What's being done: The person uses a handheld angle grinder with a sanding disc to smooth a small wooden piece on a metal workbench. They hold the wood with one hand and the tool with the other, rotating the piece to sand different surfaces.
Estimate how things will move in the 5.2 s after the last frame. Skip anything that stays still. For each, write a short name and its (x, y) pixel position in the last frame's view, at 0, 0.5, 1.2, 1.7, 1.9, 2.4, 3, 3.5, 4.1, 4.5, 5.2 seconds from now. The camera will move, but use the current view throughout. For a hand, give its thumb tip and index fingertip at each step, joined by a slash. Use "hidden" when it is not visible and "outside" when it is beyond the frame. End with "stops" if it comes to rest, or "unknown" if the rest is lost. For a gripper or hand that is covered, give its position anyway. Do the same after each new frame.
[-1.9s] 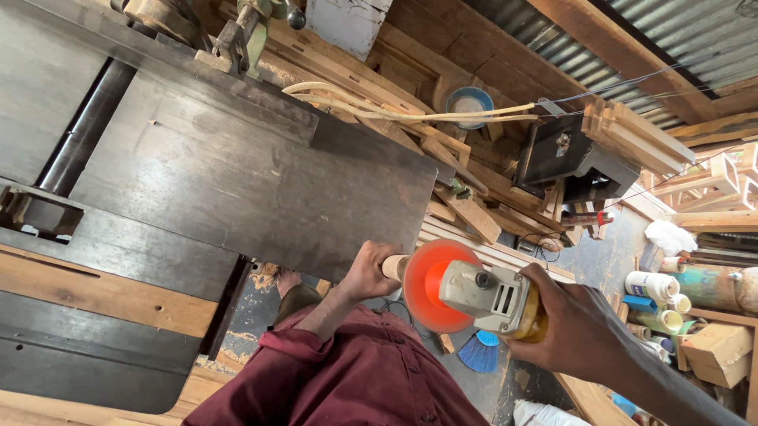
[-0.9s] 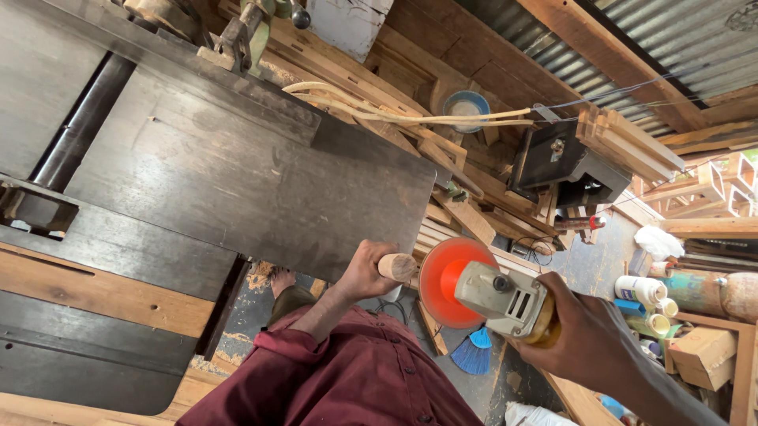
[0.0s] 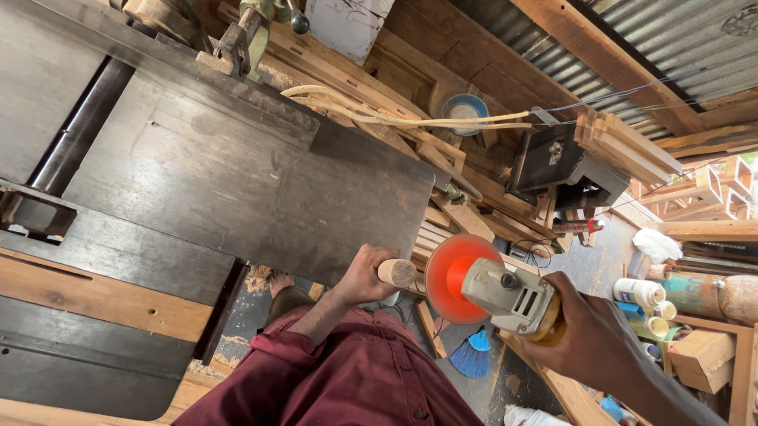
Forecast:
yellow angle grinder with orange sanding disc: (507, 295) (489, 299) (482, 303) (497, 307) (473, 304) (503, 308) (516, 307) (524, 338) (487, 337) (435, 322) (397, 263)
tapered wooden peg: (397, 273) (392, 270) (391, 275) (394, 276) (386, 276) (398, 277) (340, 221) (337, 223) (335, 238) (334, 223) (335, 207)
left hand: (410, 282)/(394, 273) (410, 279)/(394, 272) (408, 285)/(402, 274) (411, 287)/(398, 278) (409, 286)/(402, 274) (411, 285)/(400, 276) (344, 214)/(353, 206) (311, 217)/(310, 224) (304, 228)/(314, 215) (303, 220)/(310, 202) (321, 184)/(321, 160)
right hand: (510, 344)/(533, 279) (499, 350)/(511, 282) (495, 353)/(509, 281) (502, 355)/(518, 289) (487, 352)/(499, 284) (507, 356)/(527, 287) (514, 351)/(542, 304) (508, 363)/(532, 337) (464, 350)/(492, 327) (412, 335)/(449, 317) (376, 276)/(412, 257)

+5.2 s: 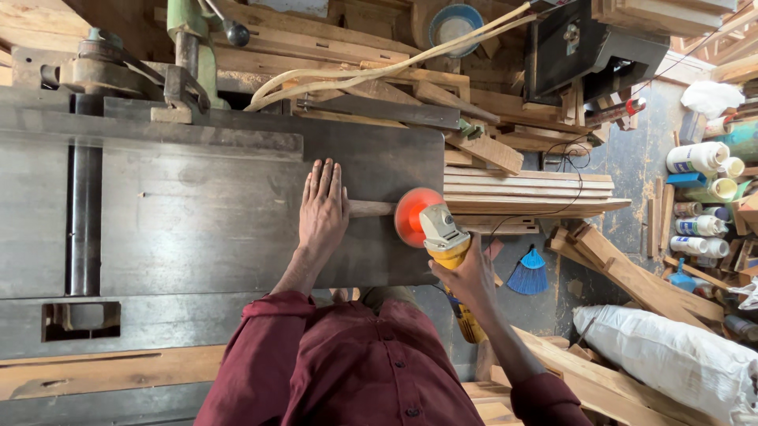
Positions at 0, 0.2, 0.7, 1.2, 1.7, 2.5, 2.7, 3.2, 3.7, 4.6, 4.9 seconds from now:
yellow angle grinder with orange sanding disc: (447, 245) (436, 237) (432, 244) (499, 280) (488, 269) (454, 228) (455, 231) (457, 258) (454, 268) (447, 225) (480, 252)
tapered wooden peg: (366, 208) (367, 200) (376, 198) (393, 210) (397, 220) (388, 192) (391, 208) (393, 229) (394, 228) (380, 194) (399, 224)
left hand: (343, 190)/(334, 164) (348, 177)/(341, 151) (357, 199)/(345, 166) (379, 224)/(371, 194) (379, 221)/(376, 194) (382, 164)/(374, 132) (381, 188)/(374, 156) (383, 229)/(379, 194) (384, 231)/(377, 198) (374, 164)/(364, 131) (387, 221)/(373, 187)
right hand: (430, 264)/(460, 233) (422, 257)/(452, 228) (418, 265)/(448, 238) (475, 298)/(504, 273) (472, 285)/(498, 257) (439, 245)/(465, 218) (441, 247)/(467, 218) (443, 274)/(472, 243) (439, 283)/(465, 254) (432, 241)/(457, 213) (463, 269)/(492, 239)

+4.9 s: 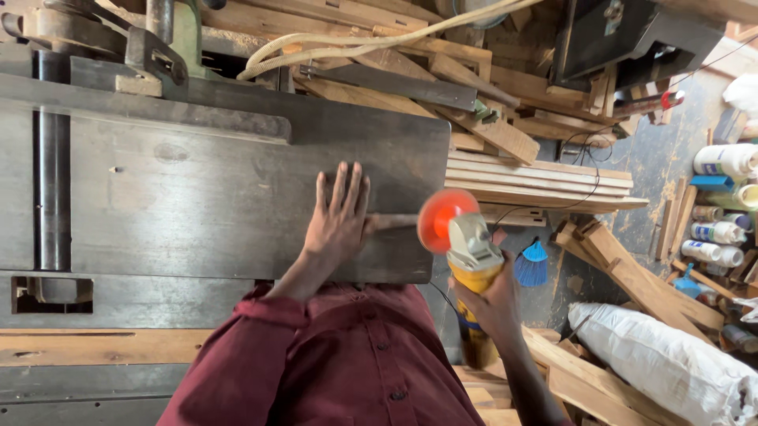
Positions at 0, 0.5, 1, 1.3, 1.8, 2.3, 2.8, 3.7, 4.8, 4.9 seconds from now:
yellow angle grinder with orange sanding disc: (473, 264) (491, 311) (408, 279) (420, 270) (616, 388) (626, 395) (596, 401) outside outside outside
tapered wooden peg: (388, 221) (347, 256) (331, 232) (335, 225) (272, 239) (151, 265) stops
rectangular wooden block: (487, 266) (487, 266) (487, 266) (487, 266) (487, 266) (487, 266) (487, 266) (487, 266) (304, 193) (293, 229)
left hand: (375, 217)/(364, 177) (319, 244)/(310, 211) (320, 190)/(306, 159) (318, 189)/(310, 167) (258, 262)/(244, 233) (164, 291)/(110, 268) outside/(495, 376) outside/(492, 422) (299, 242)/(285, 222) (289, 285)/(268, 257)
right hand: (451, 281)/(488, 251) (465, 328)/(507, 295) (391, 302)/(425, 258) (402, 292)/(436, 257) (622, 393)/(634, 347) (683, 415)/(639, 357) outside/(607, 368) outside/(553, 397) (350, 256)/(338, 249) (360, 262)/(347, 255)

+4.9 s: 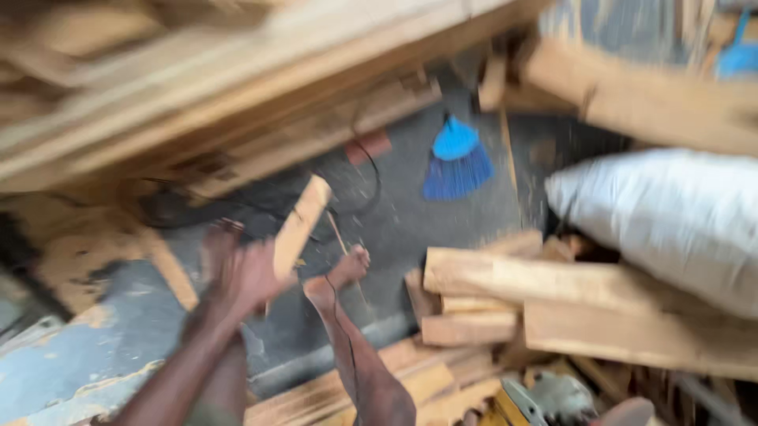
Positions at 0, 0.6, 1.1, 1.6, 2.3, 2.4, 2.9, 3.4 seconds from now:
yellow angle grinder with orange sanding disc: (547, 402) (614, 416) (595, 371) (652, 379) (462, 244) (438, 242) (488, 251) (447, 264)
tapered wooden peg: (177, 254) (177, 254) (177, 254) (315, 225) (360, 207) (357, 204) (371, 205) (366, 211)
rectangular wooden block: (296, 231) (330, 201) (381, 183) stops
left hand: (296, 277)/(276, 253) (338, 262)/(310, 242) (380, 265)/(357, 241) (299, 248)/(292, 228) (342, 192)/(340, 159) (346, 186)/(342, 153) (353, 194)/(343, 162) (354, 207)/(343, 174)
right hand: (359, 247)/(346, 247) (471, 312)/(444, 301) (618, 380)/(569, 351) (685, 406)/(634, 356) (448, 268)/(472, 232) (431, 265)/(454, 228) (461, 277)/(498, 248) (432, 288)/(460, 256)

